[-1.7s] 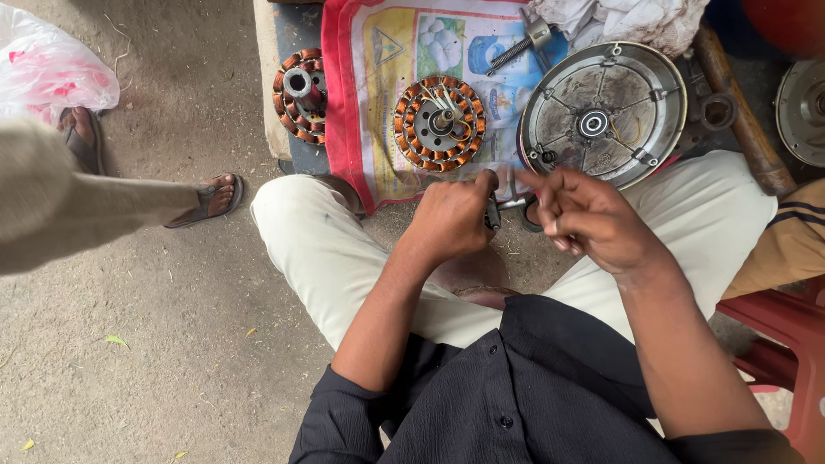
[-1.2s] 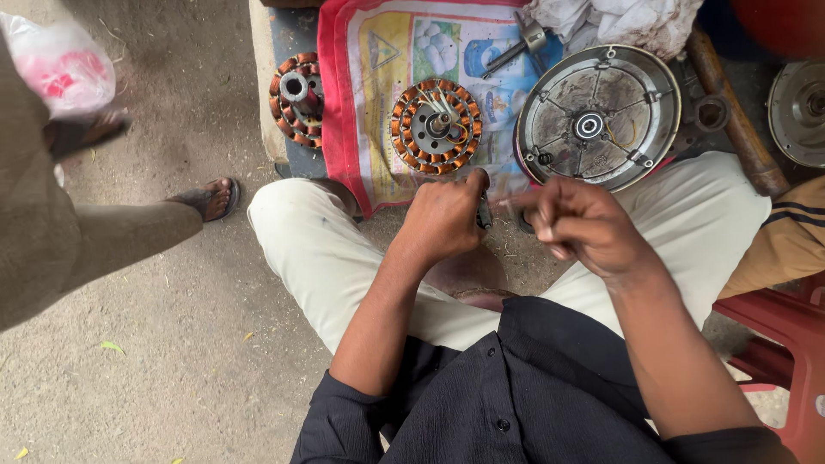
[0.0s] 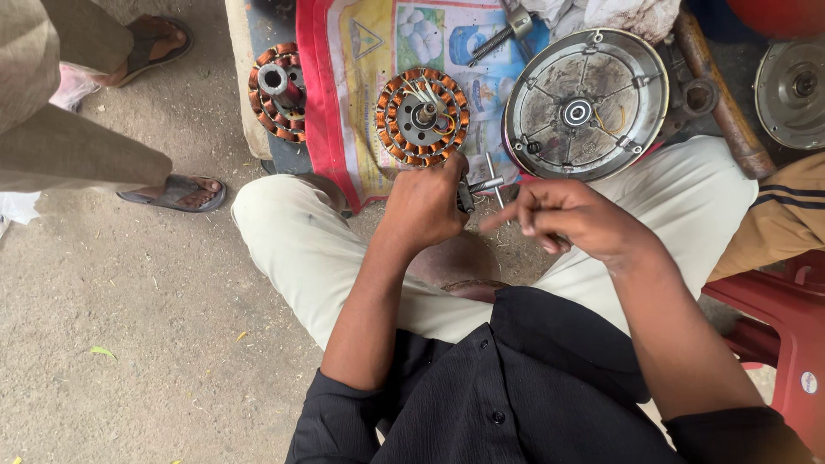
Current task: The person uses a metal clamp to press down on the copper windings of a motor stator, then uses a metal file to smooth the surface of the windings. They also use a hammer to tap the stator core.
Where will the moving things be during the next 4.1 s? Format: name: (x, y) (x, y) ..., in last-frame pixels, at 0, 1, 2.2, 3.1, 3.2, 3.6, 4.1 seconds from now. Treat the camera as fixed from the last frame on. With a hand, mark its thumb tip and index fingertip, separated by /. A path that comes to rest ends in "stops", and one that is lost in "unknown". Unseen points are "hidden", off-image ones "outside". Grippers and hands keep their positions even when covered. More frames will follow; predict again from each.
right hand: (526, 227)/(528, 227) (533, 215)/(525, 201) (528, 197)/(535, 186) (542, 206)/(539, 195) (539, 227)/(541, 222) (545, 223)/(533, 220) (548, 225)/(544, 225)

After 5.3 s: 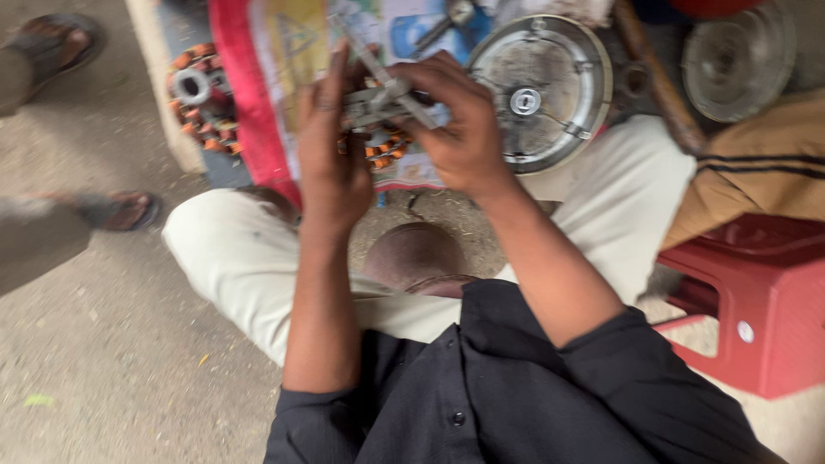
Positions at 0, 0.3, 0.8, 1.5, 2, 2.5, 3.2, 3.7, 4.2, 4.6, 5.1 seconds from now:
metal bearing puller clamp with T-handle: (380, 103) (384, 99) (382, 88) (377, 86) (414, 79) (383, 91) (392, 80) (393, 81) (398, 98) (397, 84) (378, 83)
left hand: (353, 128)/(340, 54) (374, 111)/(351, 60) (375, 114)/(355, 74) (385, 136)/(350, 66) (427, 97)/(373, 57) (419, 99)/(350, 62) (416, 101)/(359, 58) (424, 100)/(365, 51) (418, 102)/(361, 55) (407, 111)/(395, 80) (381, 115)/(380, 87)
right hand: (388, 120)/(387, 73) (411, 107)/(400, 70) (398, 104)/(400, 62) (402, 115)/(401, 59) (388, 89)/(402, 55) (419, 74)/(391, 61) (401, 94)/(452, 12) (436, 78)/(410, 42) (442, 18)/outside (437, 64)/(422, 18) (401, 74)/(391, 46)

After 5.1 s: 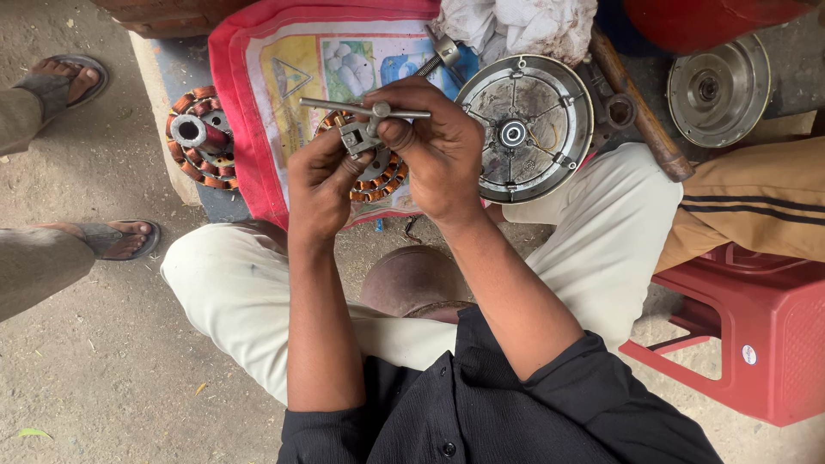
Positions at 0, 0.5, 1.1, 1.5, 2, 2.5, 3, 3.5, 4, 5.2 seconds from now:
metal bearing puller clamp with T-handle: (365, 130) (367, 126) (358, 124) (303, 106) (341, 123) (353, 123) (370, 125) (373, 129) (376, 129) (383, 129)
left hand: (370, 156)/(369, 129) (366, 150)/(368, 128) (366, 151)/(364, 131) (327, 137)/(318, 102) (357, 154)/(325, 110) (369, 159)/(342, 107) (376, 164)/(350, 119) (380, 163)/(362, 122) (385, 172)/(364, 119) (387, 167)/(367, 123)
right hand: (383, 128)/(374, 101) (410, 81)/(387, 74) (385, 113)/(397, 69) (377, 171)/(381, 142) (375, 149)/(381, 132) (389, 144)/(388, 131) (406, 127)/(398, 134) (403, 135)/(398, 137) (402, 145)/(403, 137) (414, 134)/(408, 134)

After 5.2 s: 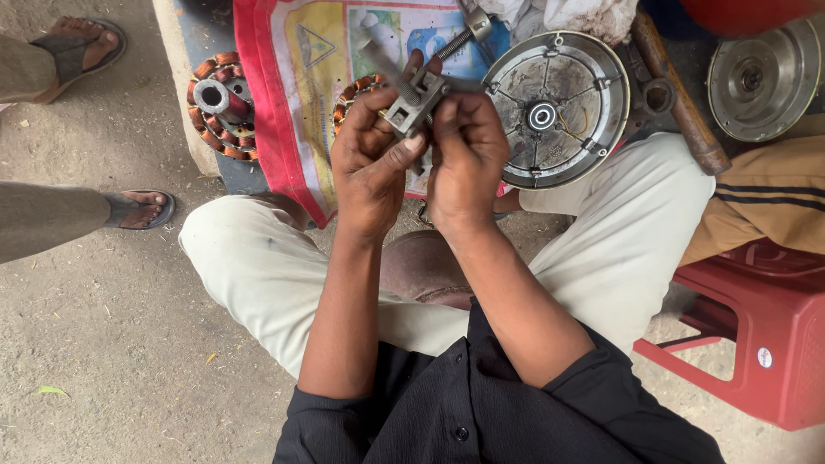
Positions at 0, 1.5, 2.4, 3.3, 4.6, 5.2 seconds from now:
left hand: (417, 141)/(398, 94) (423, 139)/(409, 91) (421, 134)/(408, 93) (423, 135)/(408, 83) (428, 140)/(414, 89) (427, 139)/(414, 91)

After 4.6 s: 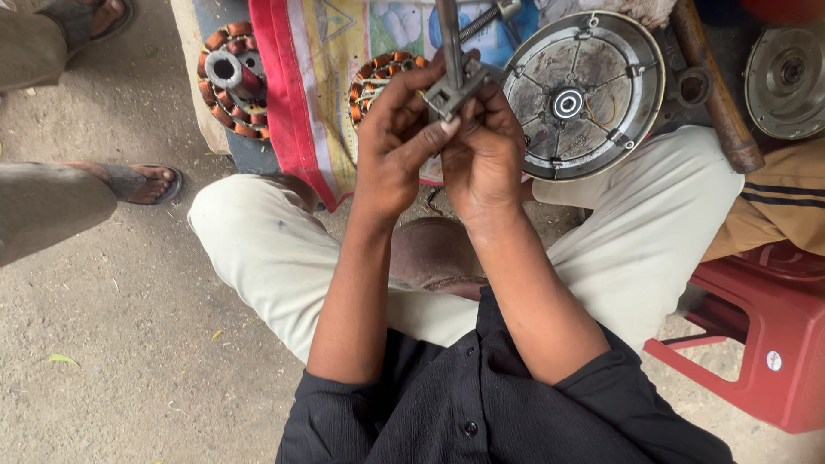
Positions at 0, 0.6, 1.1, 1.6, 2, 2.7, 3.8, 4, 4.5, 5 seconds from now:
metal bearing puller clamp with T-handle: (454, 88) (453, 86) (452, 85) (445, 84) (415, 83) (414, 62) (413, 56) (418, 57) (410, 58) (408, 59)
left hand: (453, 125)/(441, 69) (452, 125)/(441, 71) (449, 127)/(438, 75) (439, 126)/(430, 67) (409, 111)/(398, 60) (418, 89)/(376, 17) (396, 86)/(374, 33) (393, 86)/(378, 31) (388, 82)/(379, 46) (431, 125)/(367, 49)
right hand: (475, 98)/(468, 83) (472, 102)/(469, 89) (468, 97)/(465, 86) (468, 93)/(461, 84) (430, 104)/(449, 56) (427, 70)/(438, 37) (420, 66)/(431, 39) (428, 72)/(435, 47) (422, 87)/(429, 57) (415, 88)/(427, 57)

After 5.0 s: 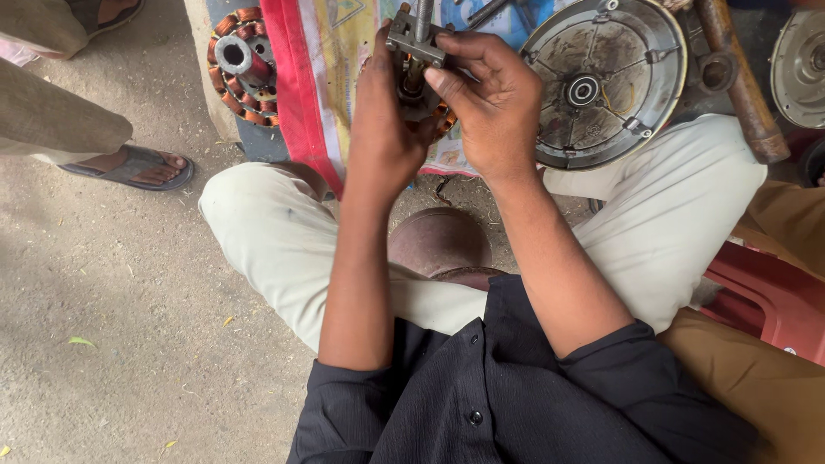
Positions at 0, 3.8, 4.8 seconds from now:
metal bearing puller clamp with T-handle: (419, 41) (437, 52) (440, 61)
left hand: (442, 111)/(377, 31) (436, 103)/(411, 38) (437, 105)/(414, 48)

